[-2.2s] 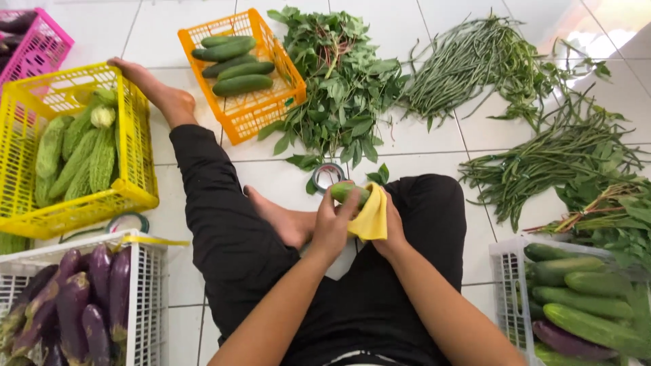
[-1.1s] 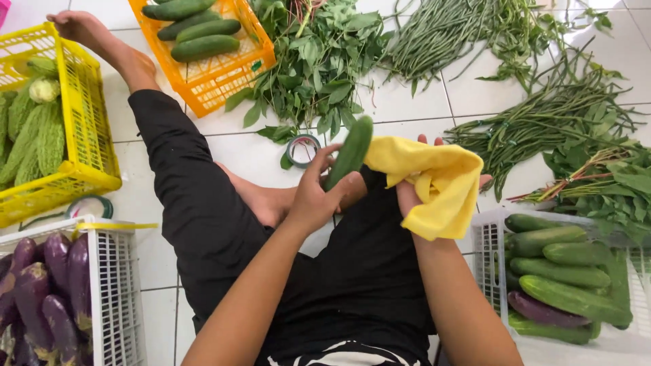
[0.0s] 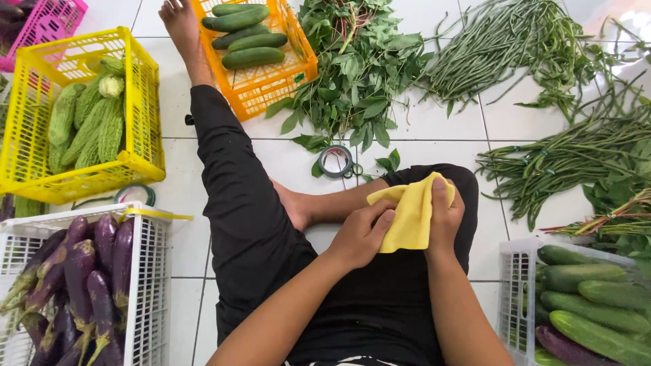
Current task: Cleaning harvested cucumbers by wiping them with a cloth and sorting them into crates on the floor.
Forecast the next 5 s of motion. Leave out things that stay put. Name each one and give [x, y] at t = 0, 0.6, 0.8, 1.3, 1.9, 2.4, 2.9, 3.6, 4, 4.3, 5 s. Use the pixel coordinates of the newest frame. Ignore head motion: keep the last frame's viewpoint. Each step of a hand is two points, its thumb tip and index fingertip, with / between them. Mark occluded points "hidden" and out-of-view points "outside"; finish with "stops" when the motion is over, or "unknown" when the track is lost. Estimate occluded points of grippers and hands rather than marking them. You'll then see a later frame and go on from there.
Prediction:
dark green cucumber: [400, 204] [417, 203] [409, 207] [433, 159] [385, 149] [410, 155] [409, 159] [407, 168] [433, 171] [441, 181] [377, 193]
yellow cloth: [411, 213] [441, 190] [433, 191] [426, 204] [386, 205] [403, 198] [402, 204] [406, 206] [428, 209] [438, 215] [350, 176]
left hand: [390, 206]/[401, 217] [434, 191]/[427, 196] [426, 191]/[421, 198] [426, 205]/[412, 184] [365, 181]/[374, 164] [406, 203]/[401, 185] [398, 205]/[398, 190] [408, 220]/[401, 193] [440, 229]/[426, 207] [448, 244]/[431, 209] [384, 221]/[373, 183]
right hand: [442, 177]/[430, 197] [466, 162]/[456, 172] [458, 167]/[455, 157] [456, 195]/[480, 157] [380, 201]/[409, 154] [414, 205]/[438, 157] [409, 211]/[434, 163] [405, 213]/[424, 171] [435, 219]/[447, 174] [446, 228]/[457, 184] [417, 184]/[429, 160]

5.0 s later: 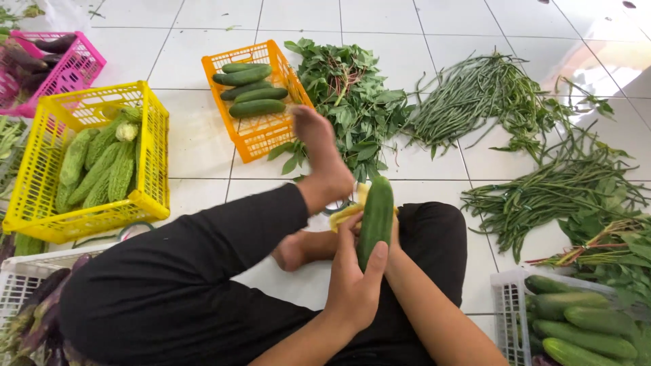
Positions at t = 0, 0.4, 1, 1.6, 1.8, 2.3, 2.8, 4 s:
dark green cucumber: [375, 224] [392, 251] [381, 232] [347, 182] [330, 163] [337, 168] [332, 169] [343, 176]
yellow cloth: [349, 211] [363, 224] [432, 195] [363, 152] [342, 141] [350, 155] [344, 149] [300, 148]
left hand: [383, 247]/[371, 215] [395, 277]/[387, 237] [382, 257]/[373, 220] [345, 175]/[354, 174] [335, 148]/[343, 152] [333, 160]/[345, 165] [344, 158]/[341, 157] [303, 151]/[306, 138]
right hand: [409, 218]/[417, 197] [403, 198]/[405, 189] [461, 188]/[457, 174] [356, 156]/[370, 133] [335, 150]/[347, 123] [349, 152]/[363, 138] [348, 152]/[360, 134] [339, 179]/[339, 174]

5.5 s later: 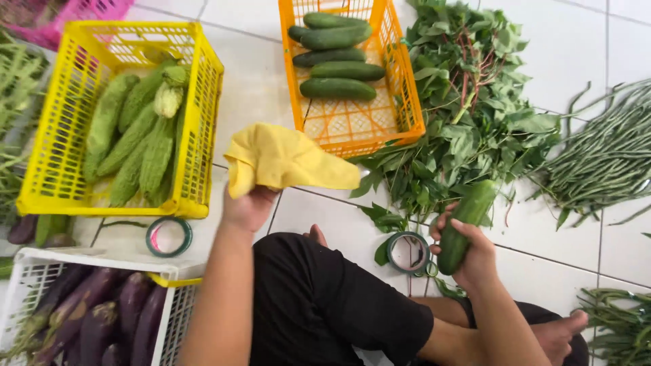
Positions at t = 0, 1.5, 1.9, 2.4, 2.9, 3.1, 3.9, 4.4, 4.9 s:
dark green cucumber: [465, 226] [416, 278] [437, 256] [469, 256] [441, 220] [446, 216] [464, 245] [455, 251] [431, 236]
yellow cloth: [285, 161] [439, 235] [461, 234] [520, 242] [469, 229] [462, 232] [490, 235] [487, 240] [447, 268]
left hand: [269, 176]/[277, 172] [454, 248]/[422, 214] [473, 280]/[443, 218] [466, 282]/[452, 251] [437, 226]/[439, 229] [434, 226]/[437, 226] [474, 269]/[455, 256] [447, 237]/[448, 229] [473, 266]/[450, 219]
right hand: [457, 224]/[450, 205] [466, 228]/[440, 220] [480, 227]/[473, 220] [558, 238]/[550, 239] [480, 250]/[487, 222] [490, 244]/[483, 219] [495, 236]/[520, 213] [511, 224]/[501, 227] [466, 236]/[447, 244]

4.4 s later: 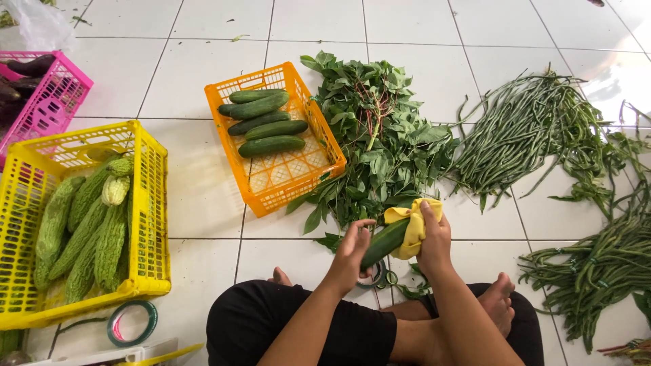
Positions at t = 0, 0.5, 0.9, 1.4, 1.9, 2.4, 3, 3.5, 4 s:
dark green cucumber: [387, 240] [364, 233] [344, 219] [386, 249] [381, 258] [374, 245] [354, 254] [393, 248] [388, 264]
yellow cloth: [414, 224] [390, 258] [390, 250] [404, 240] [410, 230] [388, 226] [366, 219] [413, 218] [404, 231]
left hand: [368, 227]/[374, 222] [396, 246]/[372, 213] [351, 208]/[350, 209] [397, 257]/[390, 257] [370, 226]/[392, 259] [364, 227]/[381, 248] [350, 224]/[356, 223] [397, 253]/[392, 255] [381, 237]/[388, 262]
right hand: [427, 205]/[422, 210] [396, 226]/[385, 238] [384, 220]/[374, 236] [425, 209]/[403, 218] [423, 219]/[415, 224] [392, 220]/[403, 195] [356, 257]/[363, 211] [431, 214]/[427, 195] [431, 214]/[415, 228]

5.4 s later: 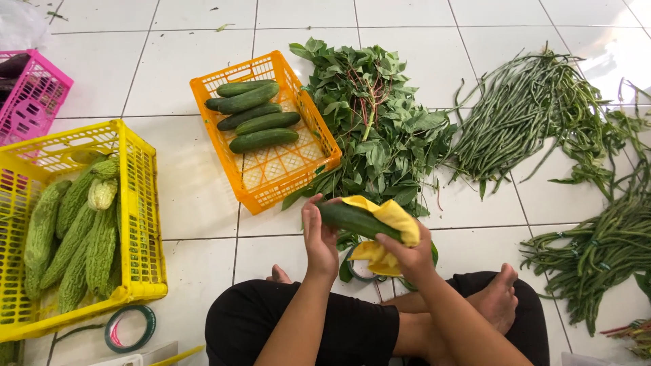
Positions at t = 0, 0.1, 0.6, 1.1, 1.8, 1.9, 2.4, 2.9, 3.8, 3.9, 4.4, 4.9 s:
dark green cucumber: [358, 221] [370, 228] [398, 235] [388, 234] [388, 234] [388, 231] [387, 235] [399, 239] [387, 233] [386, 234] [384, 194] [397, 221]
yellow cloth: [392, 232] [398, 232] [421, 213] [407, 219] [408, 218] [409, 219] [406, 218] [413, 223] [403, 227] [403, 224] [374, 204] [421, 196]
left hand: [311, 207]/[319, 194] [322, 205]/[323, 196] [393, 241]/[382, 244] [392, 249]/[373, 231] [389, 243]/[372, 245] [388, 240]/[371, 254] [384, 241]/[366, 257] [393, 255]/[378, 243] [386, 251]/[368, 240] [389, 250]/[368, 255] [360, 218]/[373, 234] [390, 236]/[385, 232]
right hand: [379, 241]/[386, 220] [393, 236]/[396, 215] [446, 206]/[434, 213] [419, 202]/[414, 210] [429, 204]/[421, 213] [436, 199]/[424, 208] [435, 201]/[412, 215] [455, 201]/[436, 219] [420, 203]/[411, 208] [424, 202]/[413, 206] [372, 239]/[366, 206] [456, 207]/[431, 190]

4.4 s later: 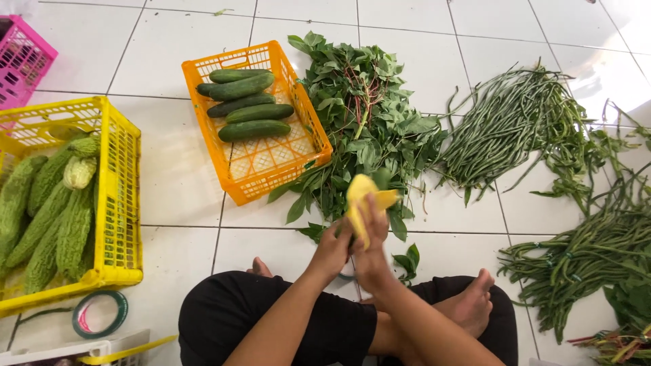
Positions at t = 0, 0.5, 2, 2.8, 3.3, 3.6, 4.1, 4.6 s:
dark green cucumber: [374, 193] [384, 222] [341, 233] [343, 218] [452, 302] [616, 339] outside outside
yellow cloth: [364, 203] [409, 198] [402, 231] [352, 257] [391, 328] [382, 335] [345, 300] [342, 299]
left hand: [348, 216]/[360, 233] [378, 236]/[372, 232] [329, 210]/[335, 214] [305, 214]/[330, 204] [446, 363]/[456, 280] [423, 317]/[413, 286] [362, 286]/[361, 268] [459, 246]/[455, 246]
right hand: [360, 238]/[357, 205] [442, 210]/[420, 192] [429, 198]/[411, 218] [363, 279]/[343, 261] [457, 286]/[454, 268] [617, 328]/[616, 308] outside outside

